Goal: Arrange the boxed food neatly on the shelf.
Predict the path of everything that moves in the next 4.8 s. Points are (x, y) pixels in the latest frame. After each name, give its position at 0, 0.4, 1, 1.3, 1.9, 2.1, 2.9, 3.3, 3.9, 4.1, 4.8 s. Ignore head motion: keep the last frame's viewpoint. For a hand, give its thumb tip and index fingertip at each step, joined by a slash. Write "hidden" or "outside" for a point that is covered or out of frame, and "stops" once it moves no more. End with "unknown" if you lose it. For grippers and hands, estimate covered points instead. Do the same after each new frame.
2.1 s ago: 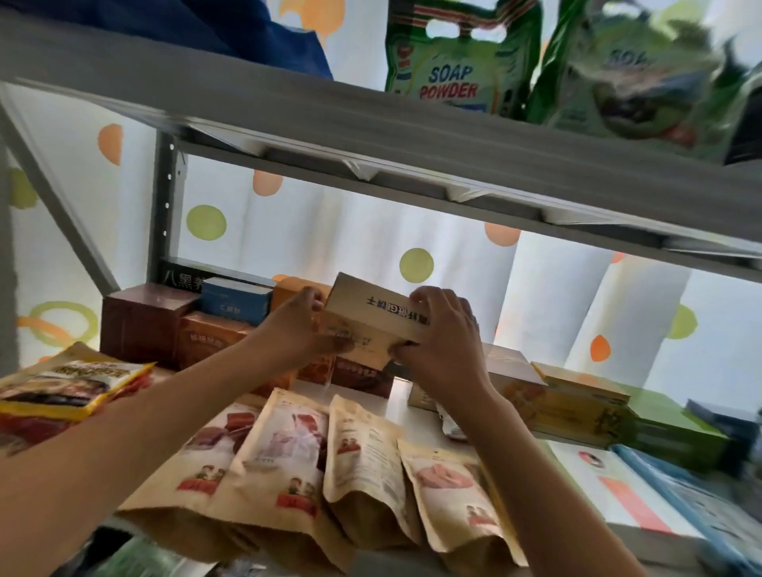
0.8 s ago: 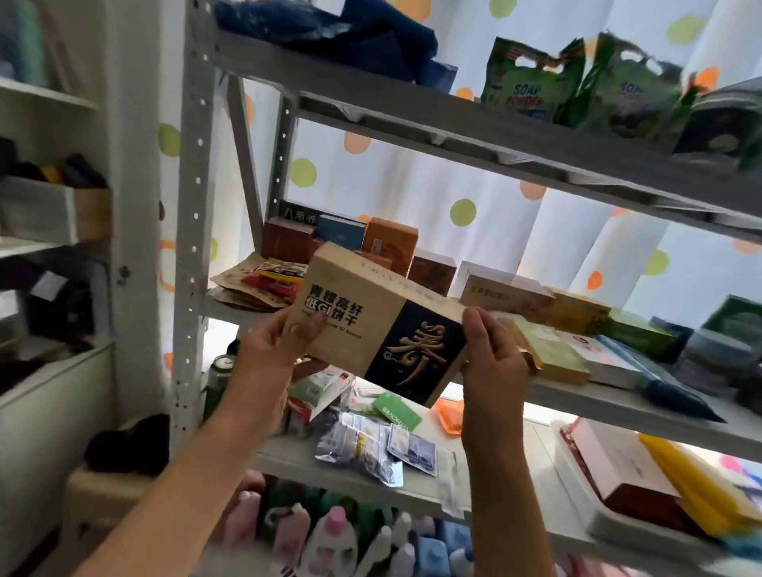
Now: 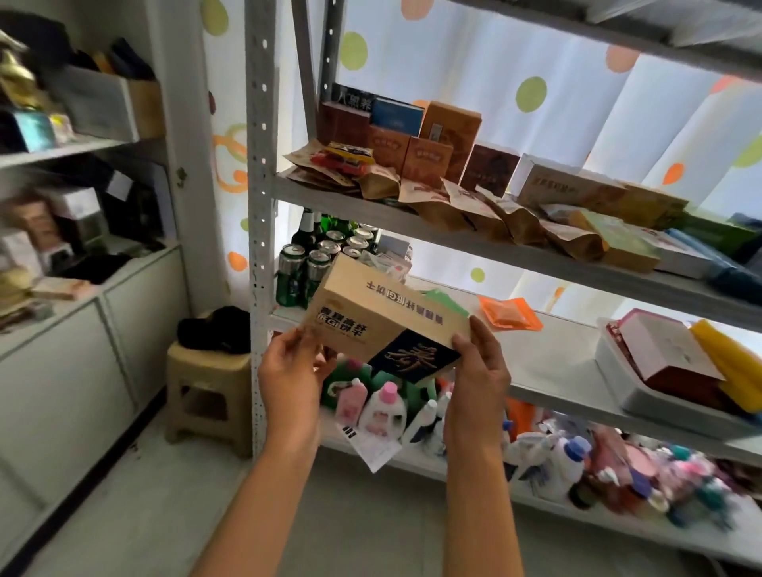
tan and navy biscuit box: (386, 326) (379, 335) (384, 344) (400, 346) (391, 333) (382, 336) (356, 343) (366, 346) (408, 344) (424, 322) (532, 158)
left hand: (309, 329)/(314, 325) (288, 325)/(310, 332) (315, 343)/(324, 343) (343, 354)/(341, 347) (326, 357)/(320, 334) (328, 358)/(306, 327) (298, 355)/(281, 325) (290, 350)/(295, 334) (345, 351)/(341, 349) (385, 312)/(363, 293) (486, 145)/(495, 141)
right hand: (461, 335)/(470, 316) (455, 343)/(467, 312) (463, 355)/(466, 325) (465, 342)/(477, 327) (448, 345)/(471, 330) (441, 341)/(462, 331) (435, 335)/(429, 341) (439, 356)/(430, 350) (461, 372)/(477, 331) (478, 342)/(494, 307) (566, 163)/(599, 134)

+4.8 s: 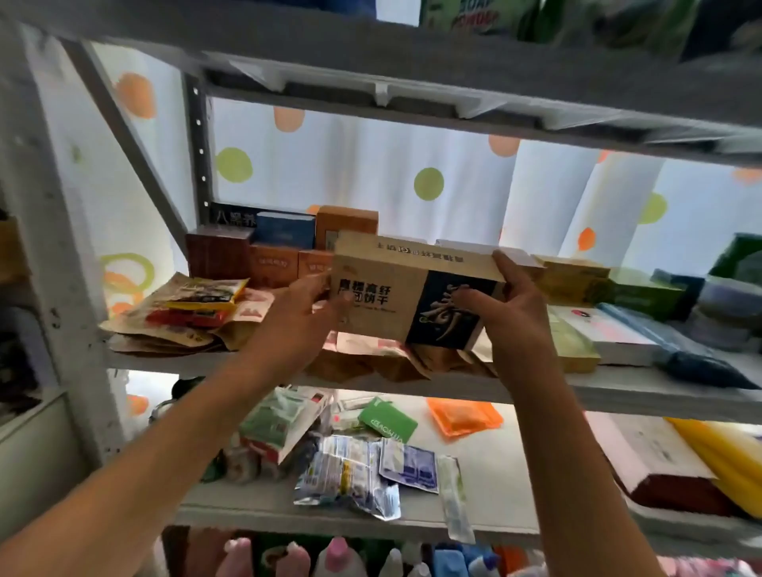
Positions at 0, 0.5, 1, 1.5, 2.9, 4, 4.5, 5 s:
tan and navy biscuit box: (411, 295) (443, 241) (411, 256) (389, 270) (358, 269) stops
small blue box with landscape picture: (285, 230) (285, 230) (285, 230) (285, 230) (271, 228) (262, 187) (251, 185) (234, 172)
left hand: (349, 288)/(362, 279) (395, 237)/(388, 217) (376, 250)/(374, 241) (359, 258)/(357, 257) (237, 235)/(234, 237) (235, 222)/(231, 227) (221, 205)/(221, 209) (200, 177)/(196, 176)
right hand: (456, 291)/(488, 248) (465, 238)/(484, 222) (432, 255)/(450, 233) (413, 275)/(422, 257) (282, 233)/(284, 220) (267, 173)/(274, 145) (263, 168)/(280, 165) (268, 188)/(265, 148)

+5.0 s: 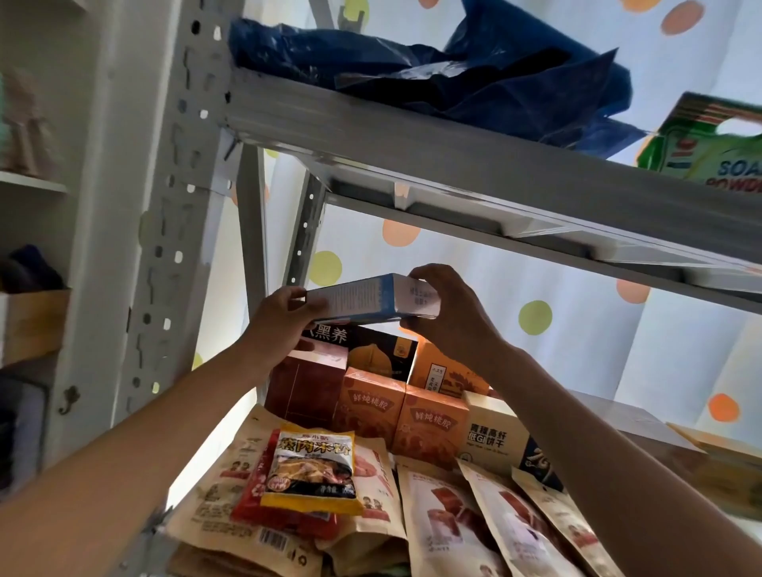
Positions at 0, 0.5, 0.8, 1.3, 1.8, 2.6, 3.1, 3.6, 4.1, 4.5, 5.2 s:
small blue box with landscape picture: (369, 300) (388, 314) (391, 326) (378, 363) (383, 358) stops
black box with golden walnut picture: (361, 349) (361, 349) (361, 349) (361, 349) (361, 349) (363, 306) (386, 268) (525, 381) hidden hidden hidden
left hand: (326, 300)/(314, 294) (339, 347)/(350, 325) (321, 365)/(324, 371) (311, 352)/(320, 364) (313, 353)/(327, 369) (318, 362)/(327, 368) (359, 342)/(359, 332) (424, 341)/(373, 357) unknown
right hand: (403, 322)/(408, 277) (414, 299)/(419, 270) (401, 306)/(403, 279) (385, 359)/(381, 344) (346, 305)/(368, 313) (351, 303)/(362, 290) (378, 279)/(387, 262) (486, 402)/(491, 339) unknown

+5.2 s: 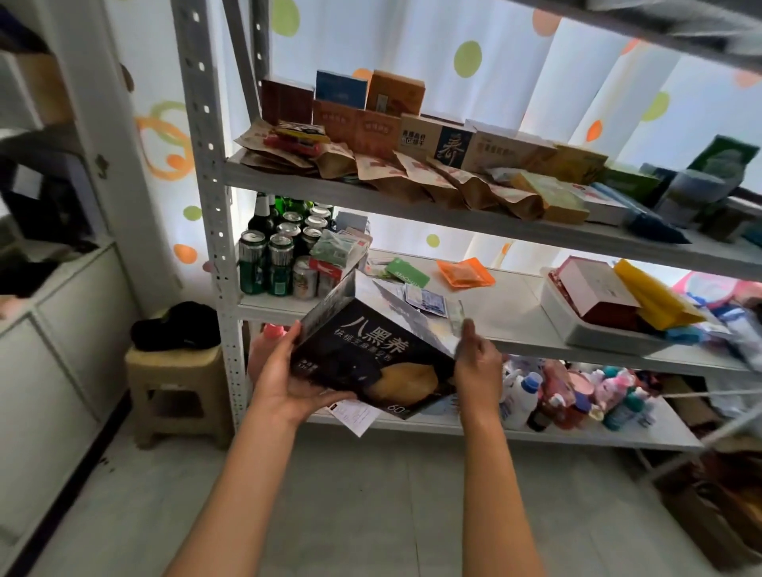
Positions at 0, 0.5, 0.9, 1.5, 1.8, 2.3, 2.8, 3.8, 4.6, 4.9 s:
black box with golden walnut picture: (376, 351) (375, 360) (381, 362) (394, 364) (407, 368) (414, 370) (410, 370) (386, 353) (372, 346) (383, 336)
left hand: (306, 326)/(328, 340) (283, 331)/(295, 348) (292, 348)/(291, 364) (313, 346)/(309, 342) (324, 354)/(321, 347) (301, 347)/(320, 353) (296, 352)/(318, 365) (284, 351)/(294, 334) (269, 328)/(282, 322) (282, 318)/(293, 317)
right hand: (461, 316)/(451, 342) (467, 356)/(470, 367) (474, 360)/(478, 367) (468, 370)/(478, 371) (484, 370)/(501, 363) (494, 369)/(520, 349) (492, 366)/(519, 341) (481, 346)/(472, 346) (450, 336)/(452, 324) (462, 331)/(471, 310)

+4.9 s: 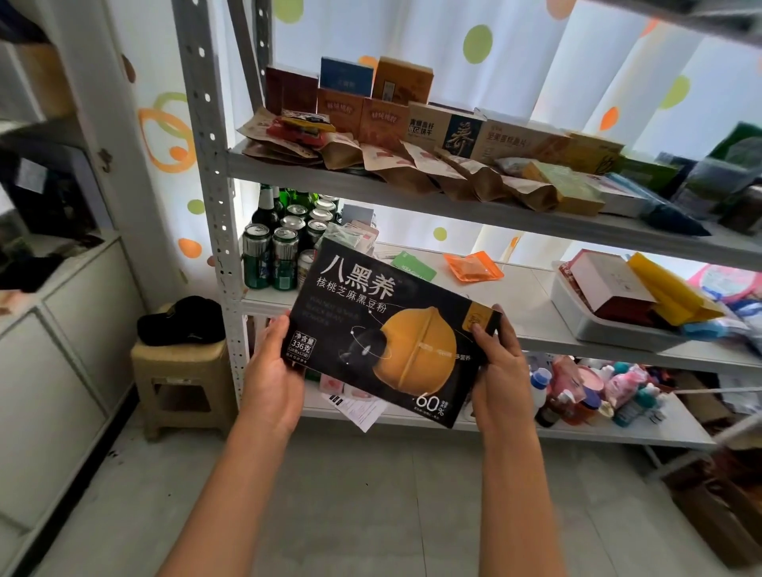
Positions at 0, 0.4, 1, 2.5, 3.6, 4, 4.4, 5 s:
black box with golden walnut picture: (391, 333) (399, 346) (496, 317) outside (331, 6) (323, 43) (321, 46) (337, 49)
left hand: (286, 314)/(298, 313) (281, 328)/(308, 331) (414, 294)/(400, 285) outside outside (285, 10)/(267, 31) (279, 24)/(263, 30) (329, 53)/(310, 51)
right hand: (474, 328)/(483, 306) (482, 347)/(500, 317) (551, 342)/(595, 314) outside (365, 3)/outside (358, 59)/(368, 55) (363, 62)/(369, 69) (376, 57)/(385, 52)

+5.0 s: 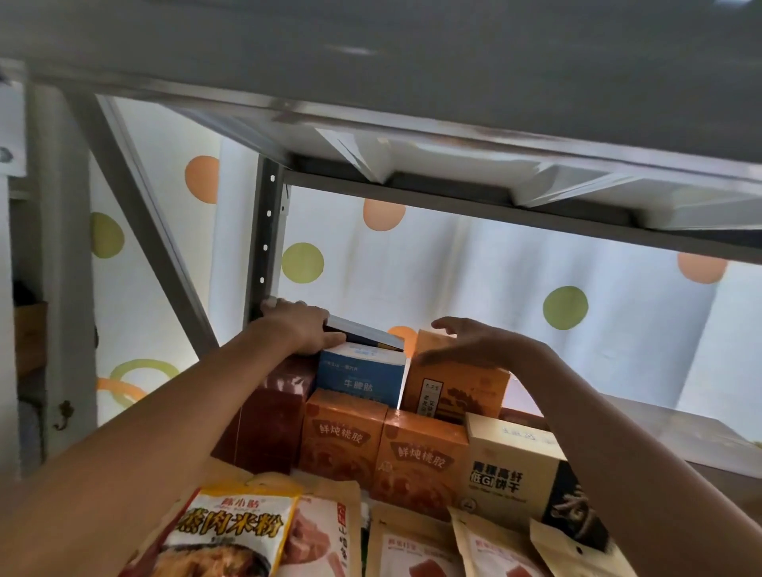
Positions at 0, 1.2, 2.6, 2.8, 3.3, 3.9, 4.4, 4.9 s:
black box with golden walnut picture: (351, 333) (349, 331) (309, 349) stops
orange box with dragon pattern: (457, 381) (464, 352) hidden hidden hidden hidden hidden hidden
left hand: (342, 332)/(318, 324) (325, 320)/(313, 327) unknown
right hand: (409, 355)/(427, 325) (441, 340)/(444, 298) unknown

